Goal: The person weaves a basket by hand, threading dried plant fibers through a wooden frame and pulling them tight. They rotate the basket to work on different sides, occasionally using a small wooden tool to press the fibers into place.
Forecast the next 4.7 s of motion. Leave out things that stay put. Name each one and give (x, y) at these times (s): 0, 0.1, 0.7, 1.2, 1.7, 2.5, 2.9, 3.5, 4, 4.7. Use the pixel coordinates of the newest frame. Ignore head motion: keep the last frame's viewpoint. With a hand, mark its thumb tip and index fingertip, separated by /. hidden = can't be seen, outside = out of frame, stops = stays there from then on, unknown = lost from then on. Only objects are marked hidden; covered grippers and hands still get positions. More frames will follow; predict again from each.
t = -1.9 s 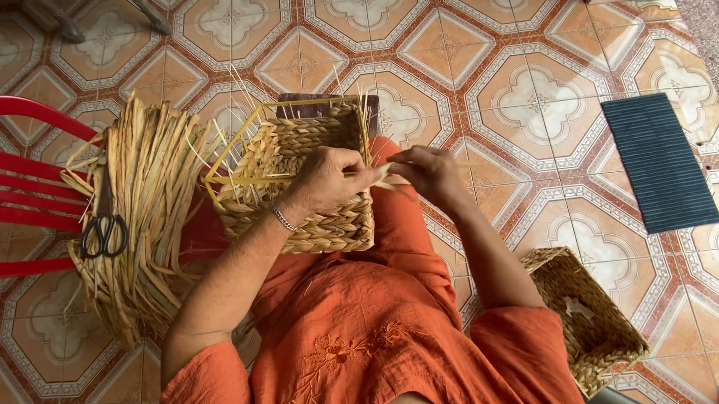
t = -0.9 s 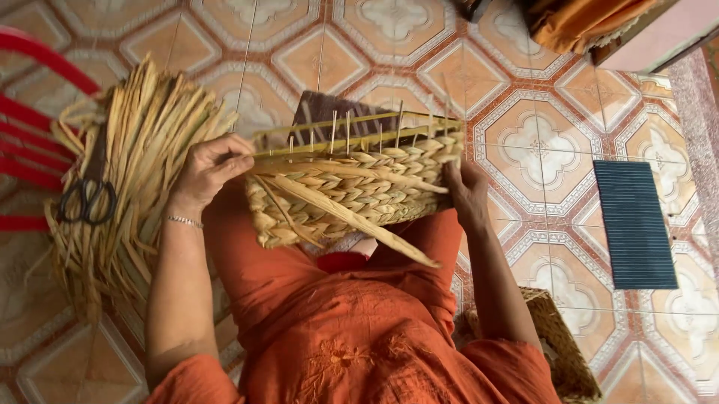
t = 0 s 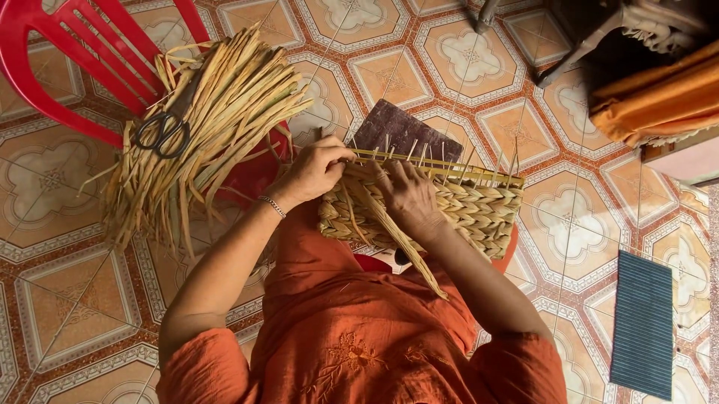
left hand: (341, 165)/(351, 161) (341, 169)/(353, 162) (360, 172)/(354, 167) (358, 148)/(365, 135) (356, 166)/(379, 165) (365, 172)/(362, 172) (372, 154)/(375, 149) (383, 160)/(393, 156) (397, 186)/(389, 168) (386, 174)/(382, 173)
right hand: (392, 179)/(375, 162) (393, 174)/(376, 162) (384, 169)/(392, 167) (384, 168)/(394, 176) (376, 186)/(378, 190) (392, 163)/(405, 166) (418, 183)/(420, 190) (401, 190)/(390, 172) (402, 167)/(402, 167) (401, 157)/(416, 164)

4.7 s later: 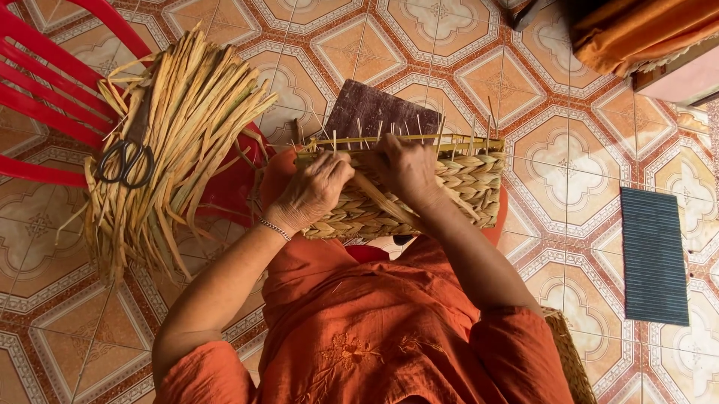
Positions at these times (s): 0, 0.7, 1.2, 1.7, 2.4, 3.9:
left hand: (350, 172)/(345, 172) (365, 151)/(370, 152) (370, 188)/(363, 177) (367, 166)/(360, 167) (380, 148)/(384, 152) (375, 149)/(383, 121)
right hand: (363, 152)/(380, 156) (376, 199)/(383, 189) (381, 140)/(380, 152) (386, 150)/(413, 154) (398, 185)/(398, 177) (409, 171)/(419, 170)

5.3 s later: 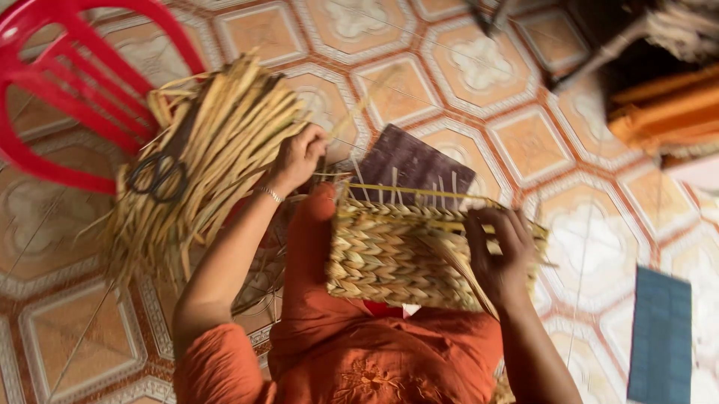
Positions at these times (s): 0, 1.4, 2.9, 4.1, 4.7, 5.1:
partly woven basket with frame: (433, 247) (437, 266) (434, 272) (434, 276) (426, 271) (424, 270)
dried plant fiber strand: (348, 116) (562, 311) (582, 321) (561, 334) (561, 339) (557, 342)
left hand: (319, 139)/(321, 140) (420, 256)/(411, 256) (425, 233)/(425, 227) (421, 243)/(434, 241) (415, 224)/(406, 221) (389, 190)/(385, 191)
right hand: (469, 219)/(473, 216) (425, 239)/(439, 239) (513, 286)/(510, 279) (428, 274)/(446, 265) (428, 282)/(451, 264) (418, 278)/(439, 263)

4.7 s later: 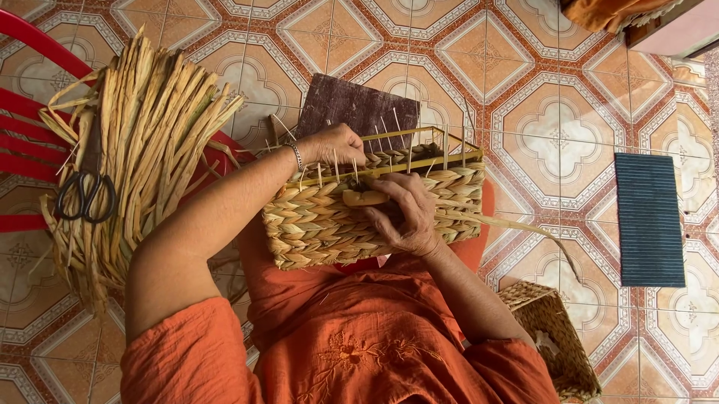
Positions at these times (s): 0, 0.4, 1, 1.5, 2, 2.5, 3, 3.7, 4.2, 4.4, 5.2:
partly woven basket with frame: (374, 202) (376, 203) (374, 203) (376, 208) (372, 211) (373, 208) (369, 203) (360, 198) (362, 198) (365, 197) (361, 203)
dried plant fiber strand: (494, 221) (493, 225) (490, 226) (491, 237) (488, 241) (489, 237) (468, 232) (464, 228) (479, 236) hidden hidden
left hand: (362, 164)/(353, 165) (332, 139)/(328, 141) (385, 168)/(373, 170) (409, 169)/(417, 167) (403, 199)/(407, 179) (382, 151)/(382, 158) (372, 170)/(379, 151) (373, 164)/(368, 164) (357, 164)/(361, 156) (365, 165)/(360, 167) (369, 188)/(384, 166)
right hand: (366, 207)/(377, 180) (358, 206)/(366, 182) (367, 206)/(365, 196) (393, 220)/(393, 216) (417, 210)/(422, 202) (415, 206)/(419, 198) (379, 181)/(384, 172) (377, 177)/(380, 175) (397, 193)/(398, 199) (405, 200)/(406, 204) (421, 192)/(397, 178)

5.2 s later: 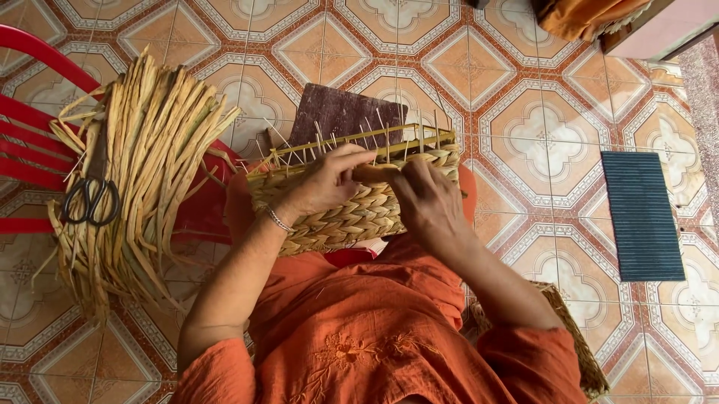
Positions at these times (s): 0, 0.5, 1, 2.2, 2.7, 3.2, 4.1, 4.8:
partly woven basket with frame: (354, 193) (353, 190) (350, 188) (346, 189) (342, 190) (345, 192) (344, 191) (339, 191)
left hand: (362, 179)/(375, 157) (374, 170)/(369, 166) (374, 145)/(376, 127) (376, 165)/(376, 168) (378, 142)/(383, 119) (383, 157)/(394, 150) (398, 164)/(387, 165) (398, 137)/(396, 145)
right hand: (410, 178)/(386, 164) (397, 158)/(416, 146) (407, 168)/(421, 160) (391, 154)/(416, 145) (410, 155)/(424, 156) (417, 170)/(422, 166) (413, 146)/(434, 149) (424, 178)/(432, 166)

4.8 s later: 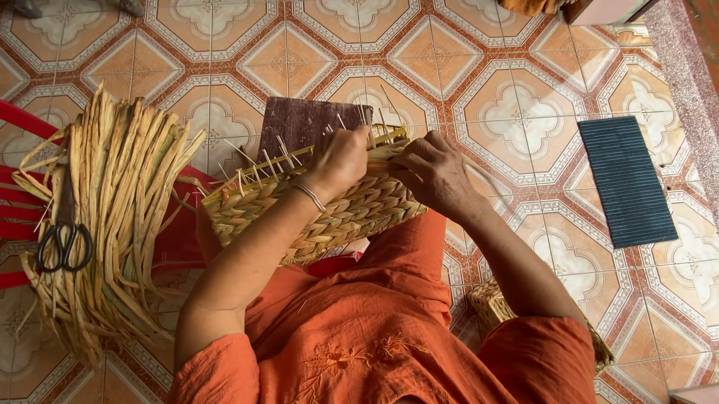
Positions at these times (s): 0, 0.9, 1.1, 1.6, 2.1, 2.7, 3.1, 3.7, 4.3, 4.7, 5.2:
partly woven basket with frame: (315, 200) (313, 201) (315, 200) (314, 198) (312, 200) (304, 203) (297, 204) (298, 205) (298, 205) (296, 197) (295, 197)
dried plant fiber strand: hidden hidden hidden hidden hidden hidden hidden hidden (265, 124) (378, 208) (482, 188)
left hand: (362, 138)/(362, 146) (372, 159)/(370, 157) (368, 161)/(369, 168) (370, 132)/(371, 135) (375, 139)/(374, 141) (403, 141)/(398, 128) (285, 130)/(285, 123) (155, 222)/(149, 226) (266, 137)/(258, 119) (358, 224)/(363, 207) (357, 195)/(355, 186)
right hand: (391, 175)/(397, 162) (384, 141)/(392, 138) (378, 143)/(394, 145) (386, 150)/(397, 153) (398, 156)/(413, 163) (402, 152)/(416, 154) (409, 151)/(420, 145) (445, 144)/(450, 149) (279, 165)/(269, 113) (385, 150)/(361, 168) (543, 108)/(527, 95)

